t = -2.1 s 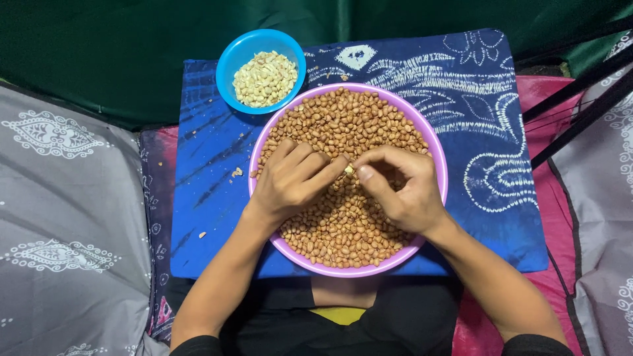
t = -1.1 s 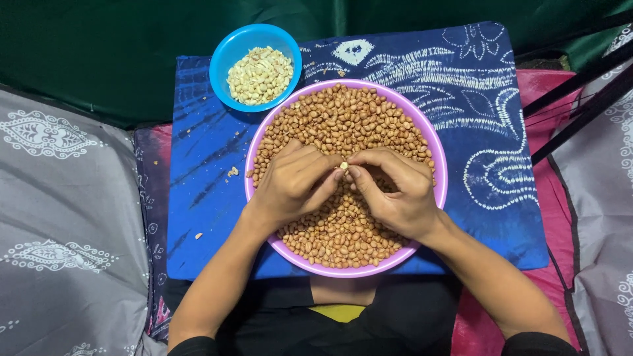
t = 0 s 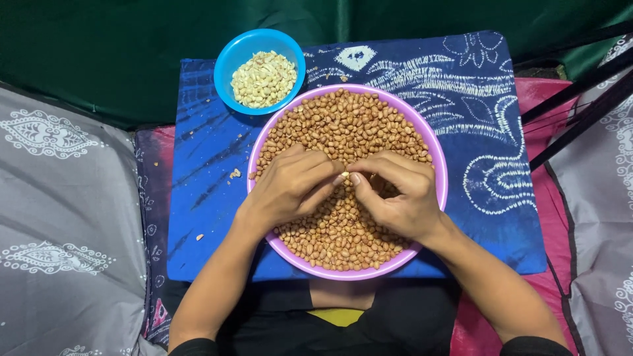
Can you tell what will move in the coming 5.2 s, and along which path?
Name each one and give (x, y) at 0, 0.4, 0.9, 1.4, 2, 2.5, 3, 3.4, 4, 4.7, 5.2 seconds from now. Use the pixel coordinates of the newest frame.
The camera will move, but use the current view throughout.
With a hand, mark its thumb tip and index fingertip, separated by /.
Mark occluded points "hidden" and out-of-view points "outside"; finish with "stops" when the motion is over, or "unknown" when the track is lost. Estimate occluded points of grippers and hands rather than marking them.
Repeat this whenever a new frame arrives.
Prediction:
peanut: (345, 175) (347, 175) (347, 176) (352, 177) (349, 176) (348, 179) (353, 185) (346, 173) stops
left hand: (339, 179)/(336, 178) (340, 180)/(340, 177) (341, 181)/(341, 176) (346, 187)/(342, 177) (340, 170)/(347, 166) (341, 179)/(349, 175) (343, 180)/(352, 178) (337, 166)/(343, 165) (343, 176)/(348, 171) (350, 182)/(344, 178) (345, 182)/(344, 182)
right hand: (356, 172)/(351, 170) (356, 173)/(351, 173) (355, 172)/(351, 174) (357, 171)/(355, 177) (359, 172)/(354, 172) (356, 177)/(353, 179) (366, 179)/(363, 183) (361, 174)/(357, 167) (356, 176)/(352, 175) stops

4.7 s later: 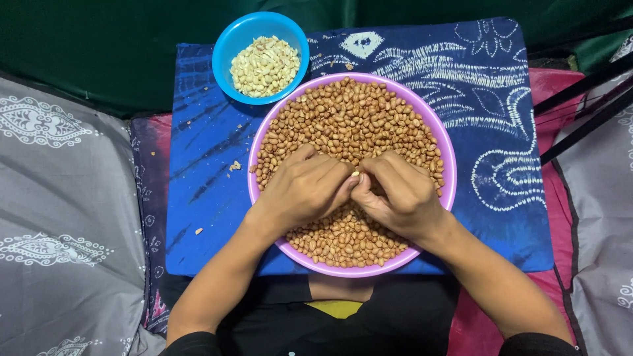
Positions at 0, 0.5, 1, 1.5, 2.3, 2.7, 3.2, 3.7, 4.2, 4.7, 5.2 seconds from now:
peanut: (355, 174) (354, 171) (355, 176) (351, 173) (314, 169) (268, 101) hidden hidden hidden hidden hidden
left hand: (355, 178)/(348, 173) (350, 178)/(348, 177) (352, 181)/(348, 182) (345, 176)/(344, 179) (311, 170)/(302, 181) (256, 105)/(257, 109) (251, 116)/(255, 103) (338, 208)/(287, 133) (335, 196)/(315, 128) (317, 194)/(332, 143) (311, 188)/(339, 144)
right hand: (364, 171)/(360, 171) (362, 173)/(356, 171) (359, 177)/(356, 175) (375, 171)/(365, 171) (329, 174)/(318, 167) (280, 104)/(274, 101) (309, 87)/(307, 83) (378, 195)/(408, 130) (357, 199)/(376, 123) (359, 201)/(362, 152) (365, 186)/(357, 148)

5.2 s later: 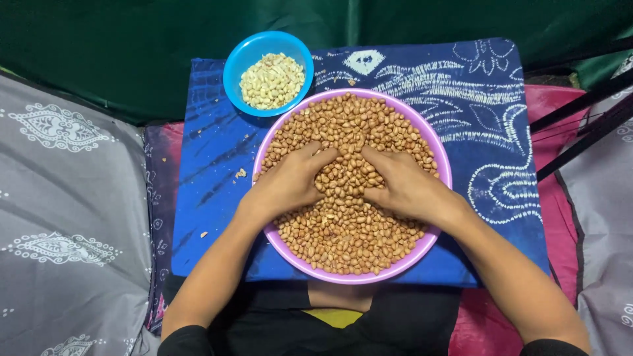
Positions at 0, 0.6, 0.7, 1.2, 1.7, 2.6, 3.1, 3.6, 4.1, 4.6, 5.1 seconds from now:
left hand: (313, 195)/(340, 154) (303, 185)/(340, 159) (301, 183)/(340, 160) (330, 191)/(338, 169) (334, 184)/(334, 170) (336, 194)/(330, 188) (329, 195)/(335, 185) (331, 200)/(331, 192) (324, 201)/(332, 193) (323, 202)/(327, 194) (337, 182)/(343, 174)
right hand: (364, 194)/(357, 159) (368, 182)/(356, 159) (365, 181)/(354, 160) (360, 175)/(354, 161) (363, 176)/(355, 161) (375, 184)/(367, 161) (370, 207)/(362, 182) (368, 207)/(361, 198) (358, 209)/(353, 204) (363, 199)/(356, 195) (368, 184)/(363, 169)

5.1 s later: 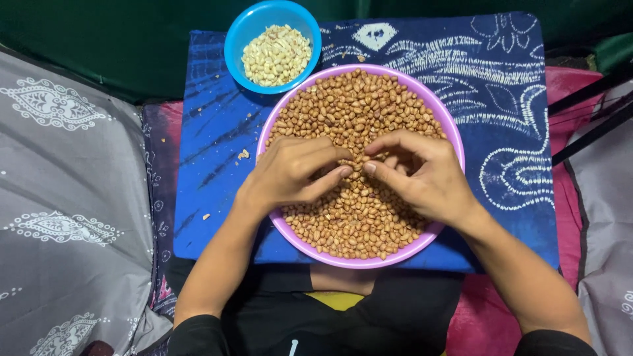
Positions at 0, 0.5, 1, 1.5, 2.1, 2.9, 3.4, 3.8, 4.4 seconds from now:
left hand: (342, 167)/(349, 158) (337, 178)/(341, 167) (336, 175)/(340, 163) (335, 178)/(334, 166) (338, 168)/(342, 161) (337, 191)/(331, 184) (343, 173)/(344, 169) (348, 168)/(356, 158) (346, 164)/(355, 156)
right hand: (374, 169)/(370, 153) (373, 158)/(363, 151) (366, 175)/(356, 164) (358, 178)/(353, 167) (361, 164)/(357, 157) (359, 195)/(358, 190) (361, 178)/(352, 169) (364, 173)/(358, 168) (366, 170)/(364, 171)

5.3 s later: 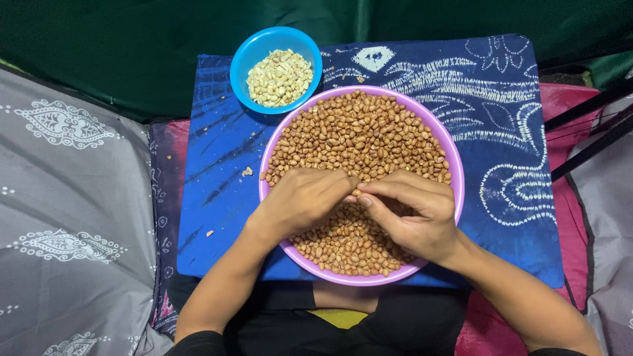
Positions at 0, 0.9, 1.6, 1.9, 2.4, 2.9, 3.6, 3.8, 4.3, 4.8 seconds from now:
peanut: (357, 191) (361, 193) (362, 194) (359, 200) (353, 194) (351, 195) (358, 196) (359, 198) (360, 201) (360, 205)
left hand: (355, 191)/(351, 187) (341, 191)/(349, 192) (345, 189)/(352, 191) (349, 197)/(352, 197) (348, 196)/(345, 199) (347, 201)/(342, 202) (350, 199)/(345, 202) (354, 203)/(348, 201) (351, 207)/(348, 210) (351, 210)/(343, 216)
right hand: (363, 194)/(358, 193) (369, 198)/(362, 195) (369, 191)/(363, 193) (379, 188)/(370, 201) (365, 195)/(359, 195) (361, 198)/(359, 196) (366, 196)/(364, 196) (365, 195)/(363, 195) (369, 196)/(362, 198) (366, 201)/(362, 205)

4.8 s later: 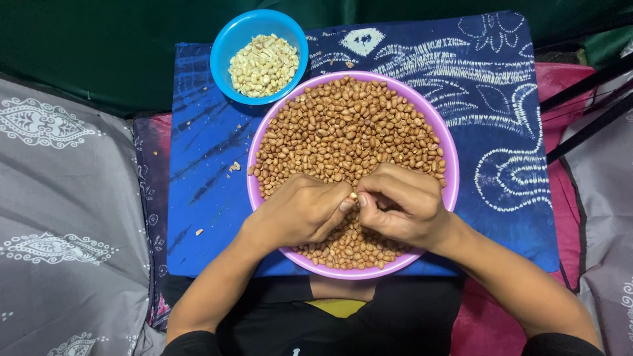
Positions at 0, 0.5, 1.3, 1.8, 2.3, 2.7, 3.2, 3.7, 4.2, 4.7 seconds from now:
peanut: (354, 196) (351, 189) (351, 190) (353, 193) (358, 200) (352, 192) (353, 191) (353, 190) (350, 183) (347, 183)
left hand: (346, 201)/(338, 207) (337, 190)/(336, 200) (339, 195)/(336, 201) (342, 201)/(333, 208) (347, 205)/(349, 208) (341, 198)/(342, 200) (343, 198)/(341, 201) (343, 193)/(342, 197) (341, 186)/(344, 189) (339, 189)/(334, 190)
right hand: (360, 192)/(357, 196) (365, 189)/(354, 187) (361, 187)/(353, 187) (362, 189)/(352, 189) (381, 183)/(367, 192) (364, 189)/(355, 191) (360, 186)/(355, 190) (370, 176)/(388, 201) (359, 177)/(351, 180) (359, 181)/(357, 177)

